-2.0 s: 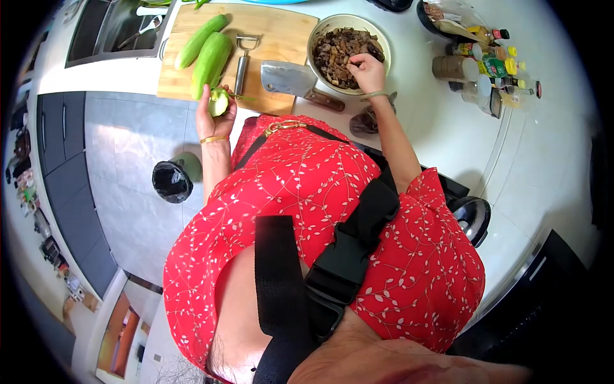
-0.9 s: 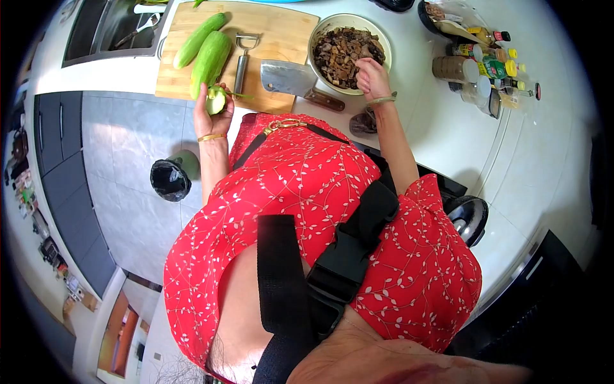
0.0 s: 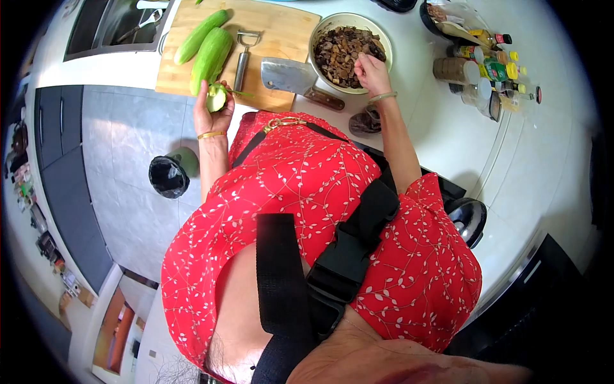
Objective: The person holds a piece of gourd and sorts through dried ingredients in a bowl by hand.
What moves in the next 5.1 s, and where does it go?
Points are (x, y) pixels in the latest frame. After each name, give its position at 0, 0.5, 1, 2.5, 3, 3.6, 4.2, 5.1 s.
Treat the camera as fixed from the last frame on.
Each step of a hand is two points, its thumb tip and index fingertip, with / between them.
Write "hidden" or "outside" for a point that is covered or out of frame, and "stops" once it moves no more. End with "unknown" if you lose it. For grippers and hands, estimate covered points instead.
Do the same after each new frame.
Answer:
right hand: (362, 55)/(354, 62) (354, 40)/(348, 38) (344, 55)/(341, 55) (342, 38)/(343, 33) (353, 39)/(352, 41) (359, 45)/(360, 51) (355, 53)/(355, 52) (369, 48)/(370, 55)

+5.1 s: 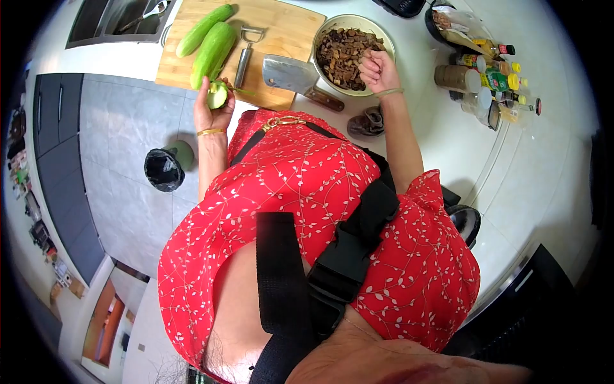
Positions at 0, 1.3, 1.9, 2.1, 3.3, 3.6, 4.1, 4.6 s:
green gourd end piece with peel scraps: (218, 94) (217, 95) (216, 95) (217, 95) (243, 86) (293, 73) (292, 68) (227, 88)
handful of small brown dried bits: hidden (369, 64) (375, 60) (368, 64) (344, 52) (336, 46) (344, 53) hidden
left hand: (204, 79)/(218, 79) (203, 79)/(218, 79) (202, 80)/(217, 80) (203, 79)/(218, 79) (236, 68)/(251, 65) (301, 61)/(310, 58) (295, 52)/(307, 54) (217, 70)/(232, 66)
right hand: (373, 52)/(373, 59) (377, 46)/(359, 40) (376, 53)/(377, 49) (379, 51)/(379, 46) (350, 41)/(350, 34) (344, 33)/(340, 29) (349, 39)/(344, 34) (358, 31)/(347, 38)

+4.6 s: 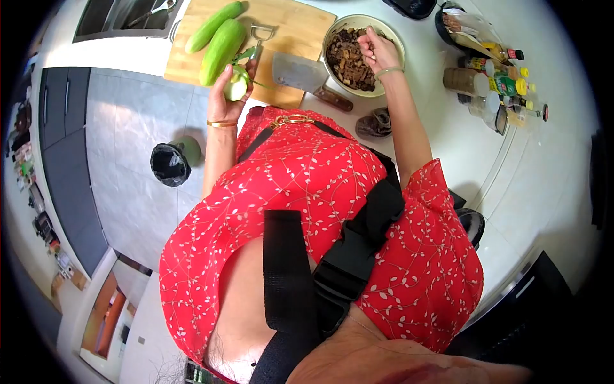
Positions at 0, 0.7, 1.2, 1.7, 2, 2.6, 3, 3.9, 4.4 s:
right hand: (368, 31)/(357, 37) (394, 54)/(391, 50) (362, 61)/(366, 52) (382, 69)/(380, 62) (374, 62)/(371, 57) (370, 56)/(370, 52) (371, 59)/(371, 54) (383, 57)/(378, 55) (385, 55)/(378, 57)

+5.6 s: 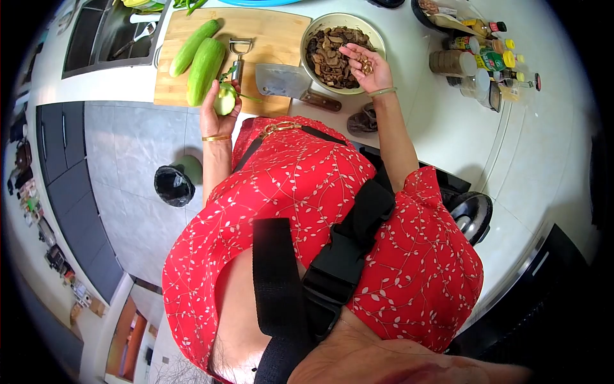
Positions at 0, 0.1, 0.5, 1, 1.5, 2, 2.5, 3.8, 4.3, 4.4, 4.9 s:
handful of small brown dried bits: (366, 65) (365, 65) (365, 68) (367, 64) (369, 62) (372, 60) (382, 68) hidden hidden hidden hidden
right hand: (364, 52)/(349, 44) (363, 53)/(349, 44) (357, 55)/(351, 46) (366, 50)/(358, 46) (357, 52)/(346, 46) (375, 41)/(358, 37) (384, 44)/(370, 40) (368, 60)/(363, 57) (372, 51)/(371, 50) (370, 53)/(371, 49) (364, 54)/(363, 53)

